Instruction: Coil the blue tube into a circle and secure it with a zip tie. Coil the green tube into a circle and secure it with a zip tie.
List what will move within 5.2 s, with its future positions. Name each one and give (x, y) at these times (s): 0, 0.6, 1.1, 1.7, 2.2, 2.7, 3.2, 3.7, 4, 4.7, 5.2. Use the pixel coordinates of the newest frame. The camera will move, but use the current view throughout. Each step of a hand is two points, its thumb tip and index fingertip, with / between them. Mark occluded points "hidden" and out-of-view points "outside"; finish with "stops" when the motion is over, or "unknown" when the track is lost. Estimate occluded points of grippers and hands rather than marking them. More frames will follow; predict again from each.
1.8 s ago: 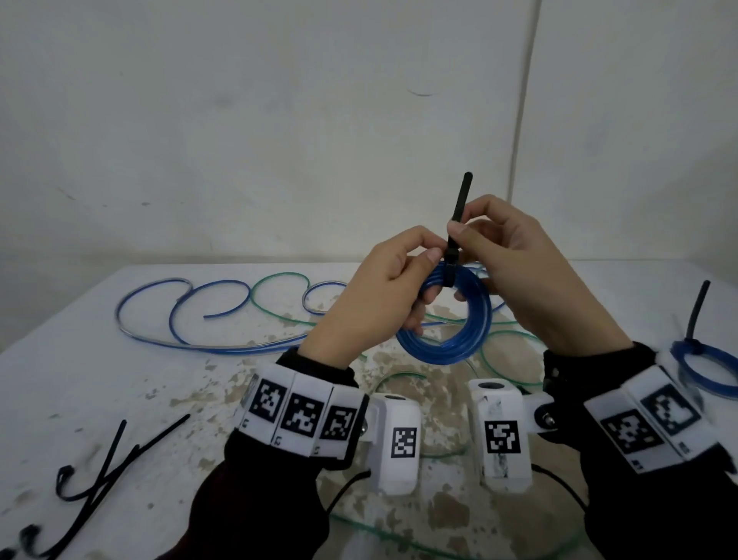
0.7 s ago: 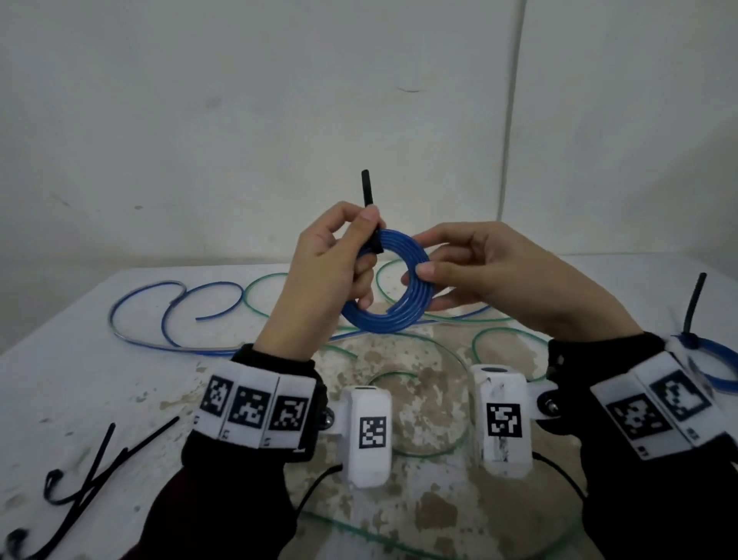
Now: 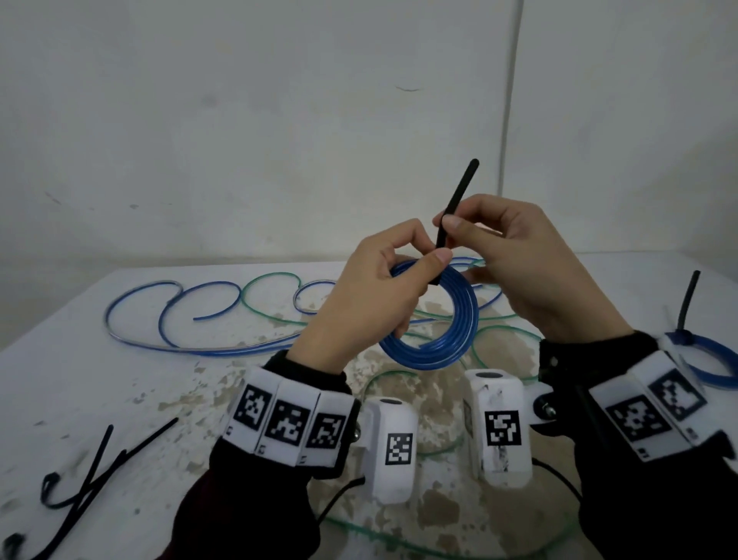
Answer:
coiled blue tube: (429, 314) (432, 289) outside (715, 362) (728, 359) stops
black zip tie: (450, 215) (419, 205) outside (734, 345) (727, 341) stops
green tube: (432, 552) (432, 552) (432, 552) (432, 552) (576, 542) (700, 320) (484, 188) (487, 282) (481, 291) (478, 260) (492, 258)
left hand: (444, 250)/(428, 271) (420, 224)/(431, 237) (490, 308)/(511, 318) (453, 339)/(468, 341) (448, 340)/(463, 343) (466, 275)/(481, 282) (420, 221)/(439, 227) (459, 238)/(449, 272) (452, 232)/(444, 285) (444, 227)/(441, 268) (447, 223)/(461, 260)
right hand: (442, 217)/(440, 229) (448, 258)/(431, 244) outside outside/(730, 327) (510, 332)/(517, 328) (529, 242)/(536, 243) (477, 215)/(456, 227) (451, 240)/(448, 255) (451, 241)/(451, 263) (459, 229)/(445, 262) (468, 219)/(459, 256)

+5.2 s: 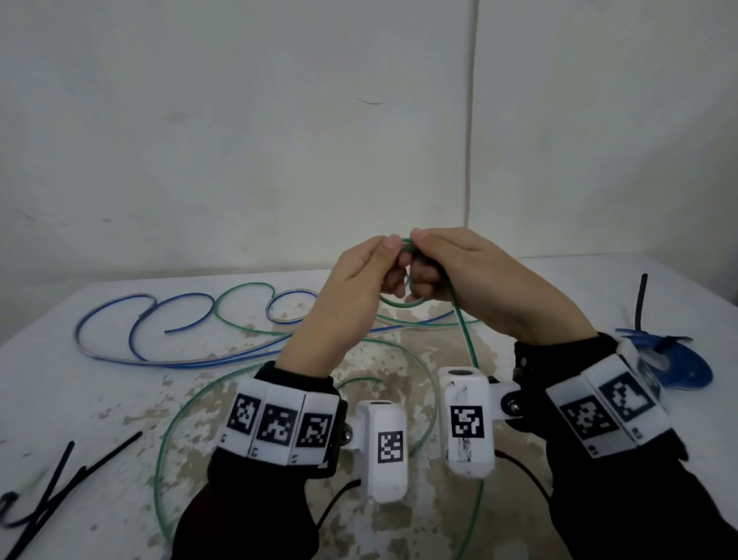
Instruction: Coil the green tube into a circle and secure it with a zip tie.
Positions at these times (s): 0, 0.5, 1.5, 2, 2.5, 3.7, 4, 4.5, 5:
green tube: (406, 272) (390, 265) (375, 255) (391, 267) (379, 261) (397, 284) (420, 269) (428, 265) (411, 298)
left hand: (391, 236)/(404, 271) (371, 236)/(377, 263) (353, 220)/(358, 247) (370, 227)/(375, 261) (357, 223)/(369, 259) (381, 234)/(374, 271) (391, 256)/(410, 263) (405, 274)/(405, 262) (393, 258)/(409, 287)
right hand: (412, 231)/(403, 267) (404, 228)/(397, 265) (408, 227)/(388, 253) (403, 221)/(400, 257) (394, 232)/(379, 267) (395, 231)/(396, 270) (424, 214)/(424, 255) (431, 210)/(431, 250) (399, 246)/(413, 286)

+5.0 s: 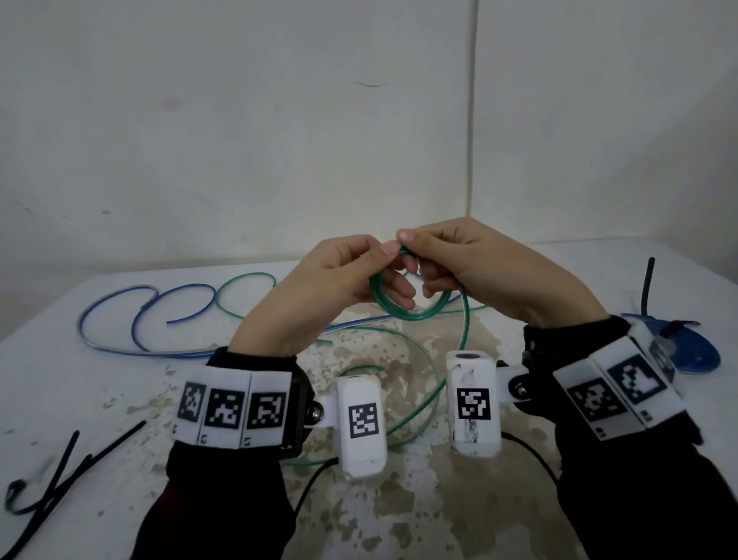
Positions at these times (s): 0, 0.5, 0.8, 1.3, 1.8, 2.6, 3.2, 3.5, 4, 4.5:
green tube: (411, 283) (402, 236) (385, 234) (399, 241) (397, 234) (385, 243) (392, 259) (393, 256) (396, 257) (413, 264)
left hand: (392, 243)/(409, 272) (370, 209)/(381, 235) (358, 204)/(366, 232) (369, 200)/(374, 237) (366, 202)/(379, 236) (362, 195)/(360, 245) (378, 205)/(369, 250) (374, 199)/(362, 247) (377, 211)/(373, 250) (390, 226)/(395, 256)
right hand: (398, 231)/(413, 271) (422, 194)/(412, 234) (414, 201)/(394, 230) (418, 191)/(400, 231) (419, 184)/(424, 230) (411, 200)/(398, 241) (404, 201)/(396, 247) (408, 196)/(397, 244) (412, 197)/(407, 244) (417, 200)/(417, 244)

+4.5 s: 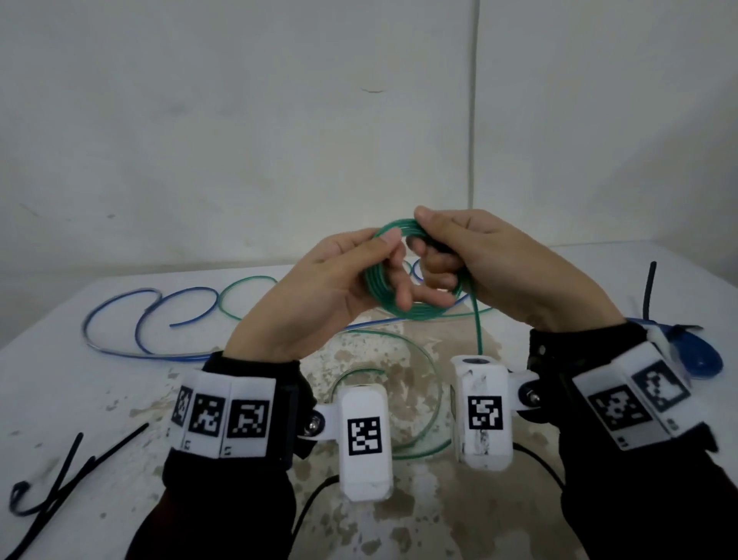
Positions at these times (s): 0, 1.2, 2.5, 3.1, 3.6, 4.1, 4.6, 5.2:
green tube: (413, 269) (398, 259) (402, 267) (386, 258) (376, 227) (395, 281) (348, 230) (372, 188)
left hand: (390, 232)/(395, 261) (375, 206)/(379, 253) (384, 212)/(392, 258) (358, 193)/(356, 250) (348, 184)/(352, 232) (380, 247)/(385, 280) (310, 189)/(320, 222) (328, 177)/(343, 208)
right hand: (417, 205)/(417, 249) (417, 200)/(398, 244) (417, 202)/(401, 248) (417, 203)/(401, 243) (422, 193)/(393, 228) (397, 221)/(394, 268) (405, 242)/(371, 251) (426, 179)/(403, 219)

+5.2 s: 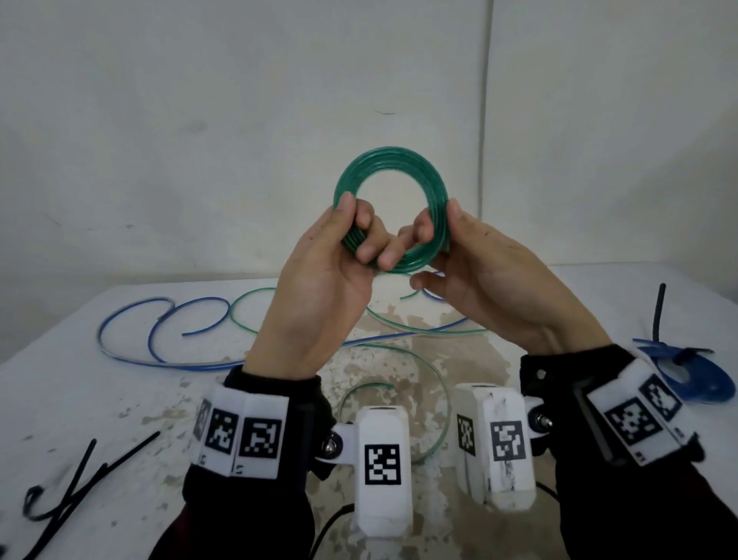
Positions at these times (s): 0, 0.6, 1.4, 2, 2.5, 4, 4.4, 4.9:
green tube: (391, 210) (409, 294) (182, 414) (110, 471) (141, 457) (374, 305) (344, 296) (331, 295)
white zip tie: hidden hidden hidden hidden hidden (364, 242) (350, 263) (351, 267)
left hand: (349, 198)/(363, 228) (393, 250)/(403, 281) (35, 445)/(43, 452) (64, 451)/(36, 478) (60, 414)/(41, 429) (363, 244)/(360, 258) (342, 236)/(334, 247) (325, 233)/(331, 229)
right hand: (442, 201)/(420, 240) (418, 229)/(420, 276) (200, 350)/(188, 391) (130, 400)/(110, 447) (158, 389)/(143, 434) (374, 237)/(375, 254) (374, 251)/(365, 233) (356, 240)/(351, 285)

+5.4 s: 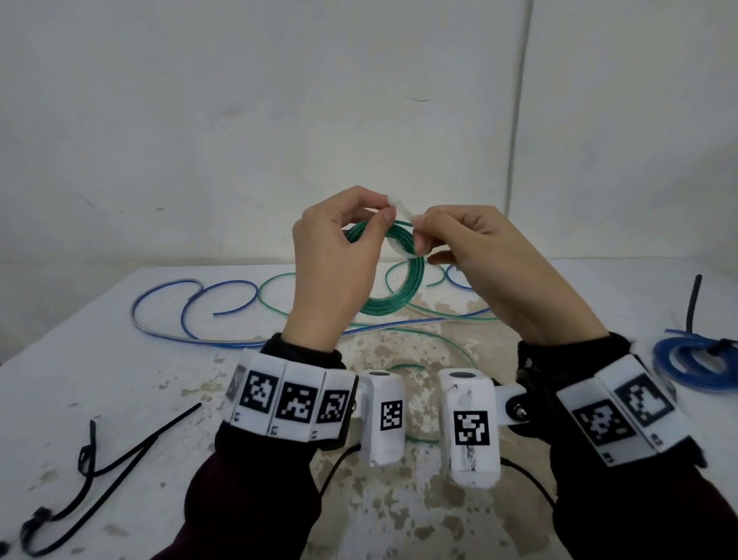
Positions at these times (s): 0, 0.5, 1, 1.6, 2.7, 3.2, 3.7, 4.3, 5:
green tube: (381, 268) (380, 268) (400, 292) (405, 297) (409, 295) (405, 285) (408, 262) (422, 245) (440, 255)
white zip tie: (406, 219) (413, 224) (438, 252) (438, 235) (445, 236) (444, 220) (399, 206) (423, 199) (453, 210)
left hand: (389, 208)/(394, 210) (401, 211)/(408, 215) (425, 239)/(436, 243) (418, 233)/(429, 254) (443, 239)/(458, 256) (448, 220)/(452, 247) (384, 216)/(410, 208) (398, 244)/(414, 242) (415, 238)/(429, 238)
right hand: (413, 219)/(419, 254) (410, 210)/(413, 251) (433, 210)/(459, 225) (440, 199)/(434, 221) (442, 199)/(445, 229) (431, 210)/(438, 222) (427, 234)/(419, 246) (441, 222)/(436, 229) (465, 237)/(450, 245)

